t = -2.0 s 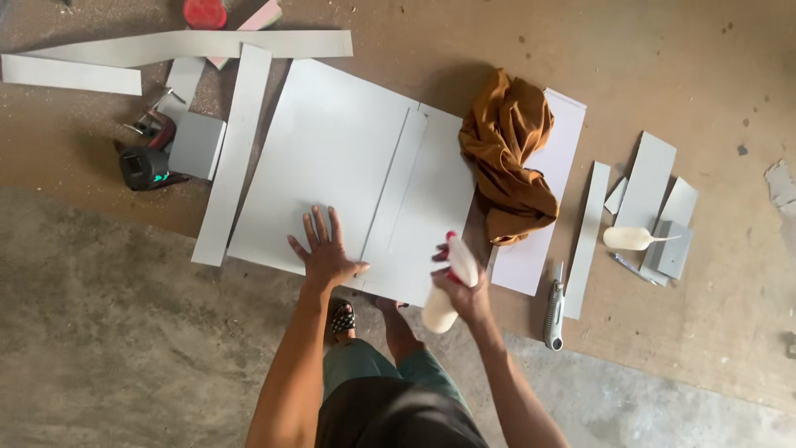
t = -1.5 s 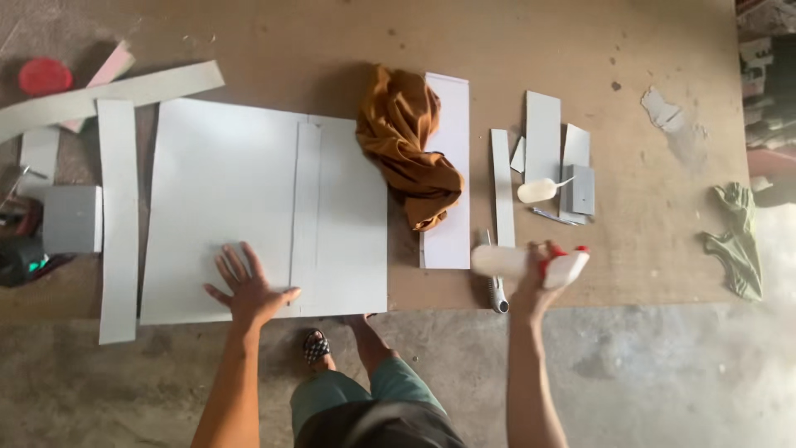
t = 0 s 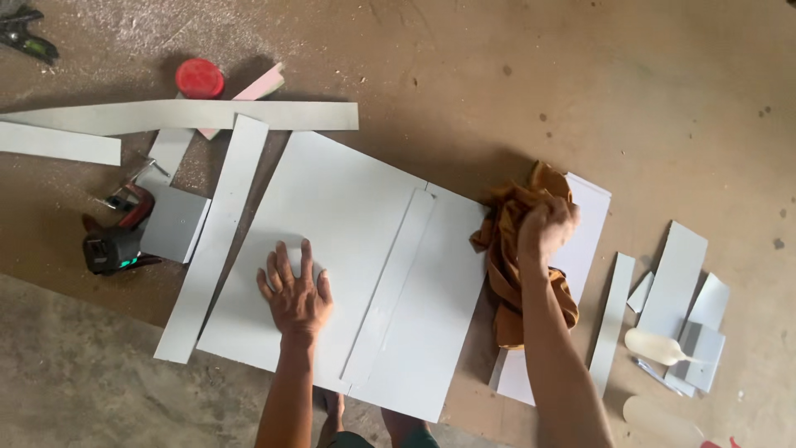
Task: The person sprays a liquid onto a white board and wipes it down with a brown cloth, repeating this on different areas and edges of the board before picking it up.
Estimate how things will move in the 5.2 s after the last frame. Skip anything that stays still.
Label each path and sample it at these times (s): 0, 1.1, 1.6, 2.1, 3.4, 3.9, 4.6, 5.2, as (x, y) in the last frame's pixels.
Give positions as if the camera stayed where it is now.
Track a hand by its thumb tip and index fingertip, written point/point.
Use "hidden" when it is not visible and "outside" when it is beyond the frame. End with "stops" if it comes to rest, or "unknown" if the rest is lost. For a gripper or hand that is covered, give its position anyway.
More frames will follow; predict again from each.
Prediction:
brown cloth: (520, 255) (521, 245) (516, 248) (516, 245) (512, 250) (511, 251) (512, 261) (491, 265)
right hand: (544, 210)/(538, 203) (444, 195)/(453, 198) (431, 219)/(441, 224) (436, 197)/(447, 196) (442, 223)/(445, 228) (435, 245)/(440, 252) (414, 299)/(418, 288) (397, 287)/(402, 284)

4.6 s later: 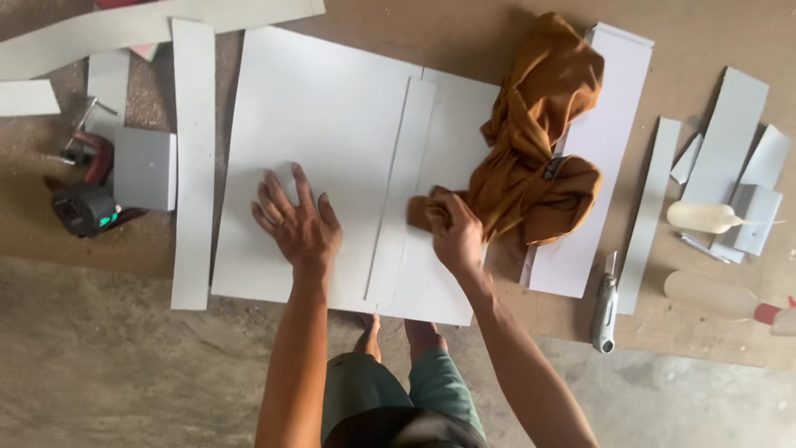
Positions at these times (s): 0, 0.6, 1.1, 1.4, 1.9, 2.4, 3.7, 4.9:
brown cloth: (535, 147) (512, 155) (499, 160) (503, 155) (499, 173) (499, 172) (513, 144) (511, 140)
right hand: (427, 212)/(429, 198) (406, 202)/(411, 198) (379, 243)/(375, 243) (385, 226)/(385, 229) (399, 290)/(397, 294) (416, 277)/(419, 280) (447, 108)/(457, 117) (456, 107)/(457, 106)

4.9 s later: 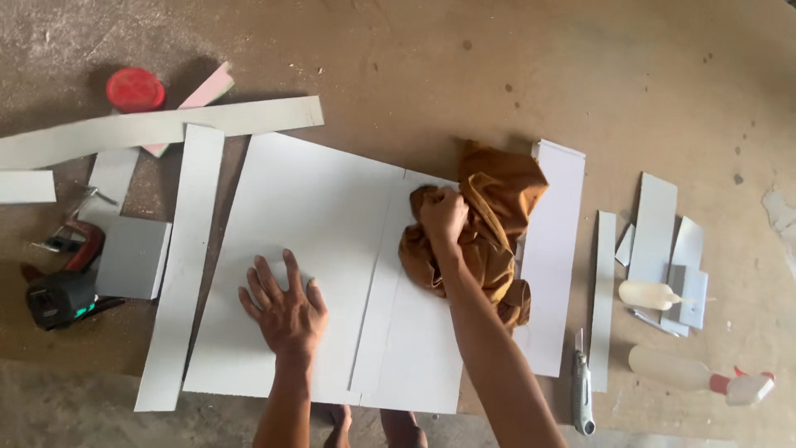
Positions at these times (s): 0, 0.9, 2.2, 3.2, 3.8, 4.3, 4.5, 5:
white spray bottle with red trigger: (692, 373) (692, 373) (484, 256) (655, 269) (633, 196) stops
brown cloth: (480, 230) (492, 277) (475, 275) (492, 252) (500, 263) (493, 243) (491, 240) (483, 227)
left hand: (312, 281)/(289, 255) (503, 350)/(500, 301) (488, 335)/(490, 309) (506, 293)/(491, 276) (411, 277)/(408, 255) (396, 256)/(397, 235) stops
right hand: (431, 201)/(432, 200) (700, 374)/(793, 408) (466, 240)/(464, 226) (671, 246)/(712, 239) (612, 241)/(665, 231) (449, 279)/(454, 265) (446, 237)/(452, 223) (419, 196)/(422, 189)

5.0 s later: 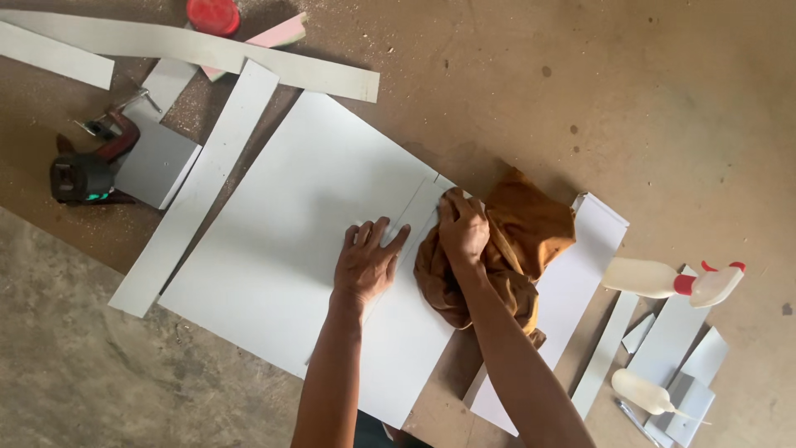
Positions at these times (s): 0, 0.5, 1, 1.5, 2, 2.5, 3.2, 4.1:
right hand: (442, 202)/(448, 196) (443, 206)/(447, 203) (443, 209)/(444, 205) (450, 190)/(454, 188) (447, 207)/(452, 204) (449, 201)/(454, 198) (455, 192)/(459, 189) (450, 189)/(451, 187)

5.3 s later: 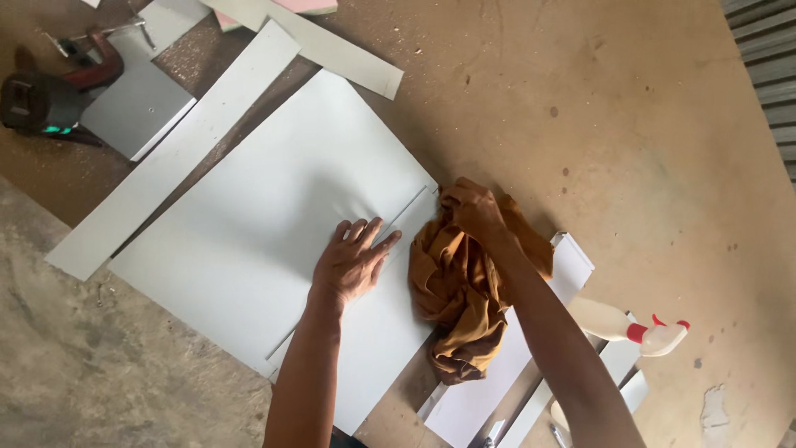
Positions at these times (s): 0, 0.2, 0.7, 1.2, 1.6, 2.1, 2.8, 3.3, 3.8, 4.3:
right hand: (444, 200)/(444, 199) (442, 201)/(442, 200) (438, 199)/(442, 194) (449, 205)/(450, 196) (454, 207)/(452, 200) (445, 199)/(445, 196) (453, 197)/(452, 193) (444, 192)/(443, 188) (431, 213)/(431, 211) (439, 210)/(443, 210)

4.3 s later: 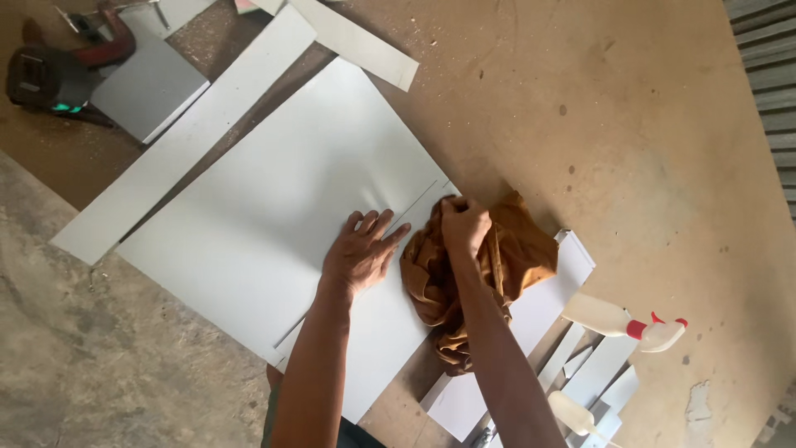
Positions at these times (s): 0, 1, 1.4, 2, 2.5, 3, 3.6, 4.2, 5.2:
white spray bottle with red trigger: (617, 320) (617, 320) (617, 320) (565, 371) (468, 301) (464, 282) (433, 347) (353, 429) (426, 418)
brown cloth: (475, 271) (468, 303) stops
left hand: (395, 247)/(404, 231) (387, 252)/(405, 237) (389, 249)/(408, 233) (373, 236)/(382, 206) (373, 235)/(381, 209) (378, 233)/(384, 206) (292, 260)/(302, 243) (257, 381)/(268, 366) (229, 401)/(233, 386)
right hand: (446, 205)/(450, 205) (439, 372)/(438, 342) (602, 308)/(656, 331) (565, 336)/(590, 320) (454, 267)/(459, 252) (451, 250)/(455, 236) (401, 328)/(408, 301) (323, 425)/(310, 394) (402, 388)/(413, 362)

